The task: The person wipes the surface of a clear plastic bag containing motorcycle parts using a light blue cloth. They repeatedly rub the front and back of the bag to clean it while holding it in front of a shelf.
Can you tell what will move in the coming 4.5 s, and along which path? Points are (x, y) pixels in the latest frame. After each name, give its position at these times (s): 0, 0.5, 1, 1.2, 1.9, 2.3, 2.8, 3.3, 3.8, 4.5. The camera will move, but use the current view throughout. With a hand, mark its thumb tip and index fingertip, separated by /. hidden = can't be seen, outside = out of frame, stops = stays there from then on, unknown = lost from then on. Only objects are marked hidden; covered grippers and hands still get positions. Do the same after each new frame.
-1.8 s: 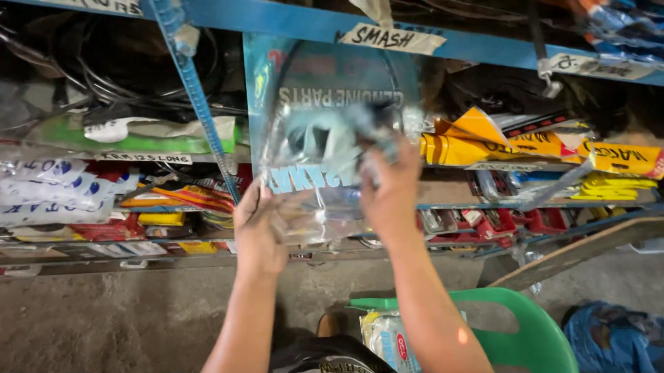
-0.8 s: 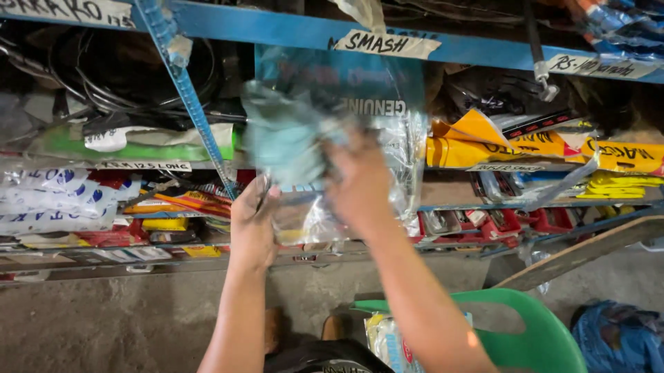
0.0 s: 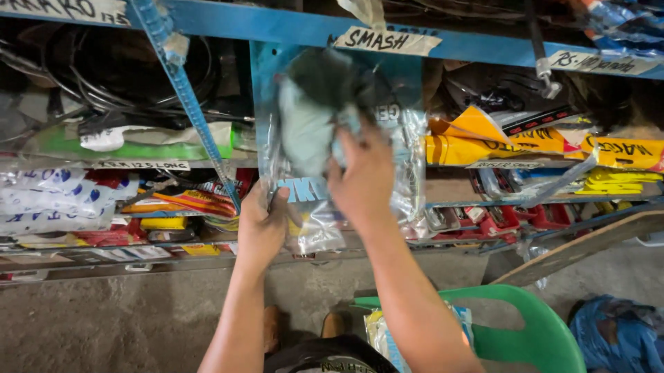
light blue cloth: (316, 116) (305, 143) (304, 150) (365, 136) (287, 145) (294, 127) (284, 123) (266, 160) (272, 173) (337, 144)
clear and blue Takasago parts bag: (340, 143) (340, 148) (336, 152) (336, 156) (339, 156) (338, 157) (339, 163) (338, 172) (341, 201) (341, 207)
left hand: (283, 192)/(287, 179) (282, 196)/(287, 193) (283, 205)/(282, 220) (291, 215)/(284, 234) (285, 215)/(289, 197) (292, 211)/(293, 200) (285, 207)/(291, 204) (293, 226)/(291, 228) (285, 218)/(293, 222) (289, 210)/(293, 224)
right hand: (330, 161)/(334, 132) (324, 178)/(324, 149) (337, 184)/(331, 150) (375, 158)/(379, 126) (313, 185)/(312, 150) (306, 164)/(313, 134) (301, 139)/(302, 113) (283, 190)/(274, 163) (291, 183)/(282, 157) (342, 165)/(348, 140)

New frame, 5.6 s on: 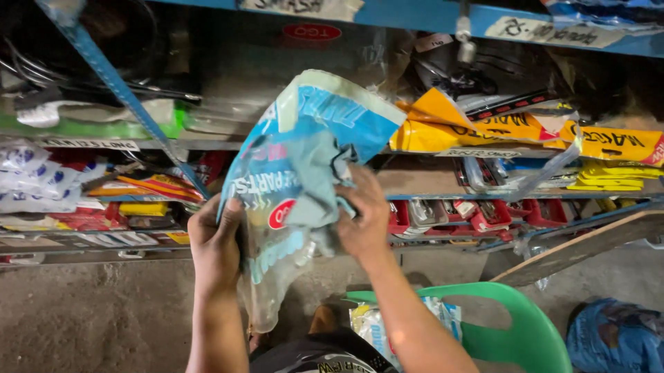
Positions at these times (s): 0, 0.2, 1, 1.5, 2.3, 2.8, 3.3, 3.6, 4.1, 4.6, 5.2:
light blue cloth: (320, 184) (324, 243) (356, 315) (381, 281) (349, 271) (324, 210) (315, 228) (329, 212) (317, 217) (365, 267) (449, 279)
clear and blue Takasago parts bag: (296, 197) (289, 190) (346, 189) (317, 178) (293, 132) (305, 95) (295, 90) (296, 90) (295, 85) (295, 85) hidden
left hand: (237, 198)/(247, 216) (229, 213)/(237, 230) (270, 243)/(265, 234) (210, 219)/(216, 203) (186, 182)/(174, 126) (209, 144)/(193, 113) (197, 171)/(214, 188) (185, 169)/(213, 136) (274, 203)/(285, 176) (385, 232)/(381, 232) (456, 253)/(461, 259)
right hand: (339, 200)/(333, 185) (335, 234)/(322, 220) (330, 297)/(327, 281) (395, 226)/(396, 205) (354, 216)/(362, 206) (354, 144)/(353, 147) (332, 168)/(311, 164) (343, 164)/(333, 149) (333, 194)/(340, 176) (395, 256)/(404, 238) (454, 290)/(463, 284)

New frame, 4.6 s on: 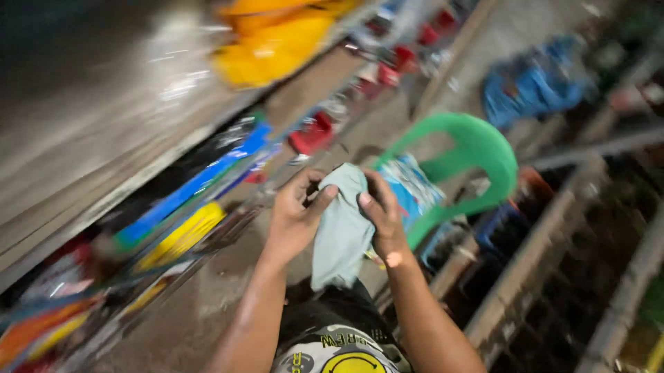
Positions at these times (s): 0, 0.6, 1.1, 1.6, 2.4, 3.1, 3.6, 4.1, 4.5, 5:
light blue cloth: (340, 226) (417, 172) (401, 197) (400, 200) (401, 193) (386, 197) (395, 209) (438, 229) (452, 214) (435, 192)
clear and blue Takasago parts bag: (407, 192) (407, 192) (407, 192) (407, 192) (421, 159) (422, 165) (421, 158) (457, 142) (476, 162) (504, 188)
left hand: (335, 184)/(332, 184) (409, 148)/(417, 149) (406, 155)/(409, 158) (411, 172)/(405, 174) (387, 161)/(381, 151) (391, 168)/(390, 167) (385, 160)/(382, 170) (379, 173)/(385, 168) (387, 179)/(387, 173) (390, 200)/(394, 183)
right hand: (360, 196)/(356, 170) (426, 178)/(429, 164) (413, 197)/(417, 190) (410, 189)/(410, 186) (414, 178)/(419, 179) (401, 181)/(400, 182) (401, 202)/(407, 198) (446, 206)/(434, 198) (462, 201)/(455, 185) (422, 184)/(430, 171)

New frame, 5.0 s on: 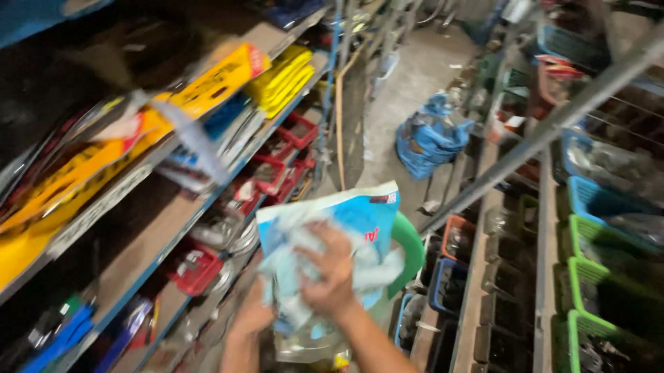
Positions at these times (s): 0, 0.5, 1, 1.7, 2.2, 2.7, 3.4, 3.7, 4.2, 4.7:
light blue cloth: (316, 269) (260, 294) outside outside outside outside outside (16, 354) outside outside
clear and blue Takasago parts bag: (327, 269) outside outside outside outside outside outside outside hidden hidden
left hand: (297, 283)/(299, 261) (267, 317)/(269, 311) outside outside outside outside outside outside outside outside
right hand: (299, 265)/(299, 248) (243, 309)/(250, 275) outside outside outside outside outside outside outside outside

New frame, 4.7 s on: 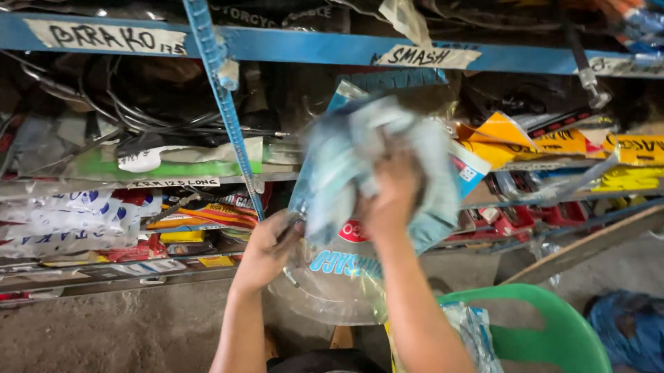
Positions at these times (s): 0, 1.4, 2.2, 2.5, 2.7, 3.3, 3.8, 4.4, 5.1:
light blue cloth: (379, 171) (403, 163) (386, 156) (410, 142) (396, 152) (386, 177) (416, 155) (361, 193) (336, 191)
clear and blue Takasago parts bag: (368, 207) (339, 189) (342, 200) (345, 201) (344, 200) (342, 178) (343, 161) (367, 156) (373, 156)
left hand: (300, 232)/(310, 222) (299, 211)/(296, 223) (300, 219)/(303, 219) (298, 216)/(301, 222) (299, 215)/(302, 217) (298, 188)/(303, 207) (296, 202)/(305, 194) (308, 214)/(308, 203) (312, 222)/(301, 224)
right hand: (351, 176)/(364, 164) (376, 172)/(377, 148) (361, 168)/(378, 132) (389, 165)/(402, 146) (364, 168)/(379, 138) (378, 190)/(376, 163) (395, 178)/(408, 132) (341, 210)/(339, 177) (308, 212)/(293, 184)

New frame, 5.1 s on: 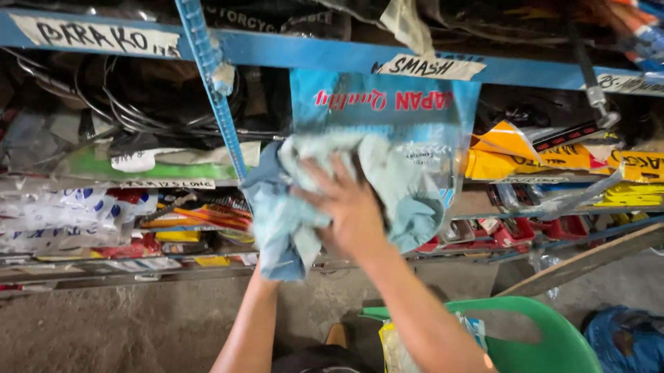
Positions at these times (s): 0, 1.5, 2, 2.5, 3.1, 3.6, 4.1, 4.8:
light blue cloth: (337, 197) (371, 169) (348, 188) (351, 198) (360, 181) (356, 187) (359, 188) (413, 184)
clear and blue Takasago parts bag: (376, 161) (391, 162) (376, 157) (385, 148) (359, 129) (355, 128) (347, 127) (328, 129)
left hand: (312, 226)/(300, 228) (328, 242)/(323, 241) (324, 230)/(326, 236) (315, 202)/(316, 203) (297, 192)/(294, 191) (287, 194)/(292, 191) (326, 213)/(314, 198) (358, 225)/(342, 217)
right hand: (307, 217)/(293, 188) (332, 179)/(330, 170) (331, 203)/(332, 194) (336, 216)/(317, 199) (353, 197)/(350, 182) (338, 215)/(348, 194) (354, 215)/(345, 196) (426, 205)/(422, 183)

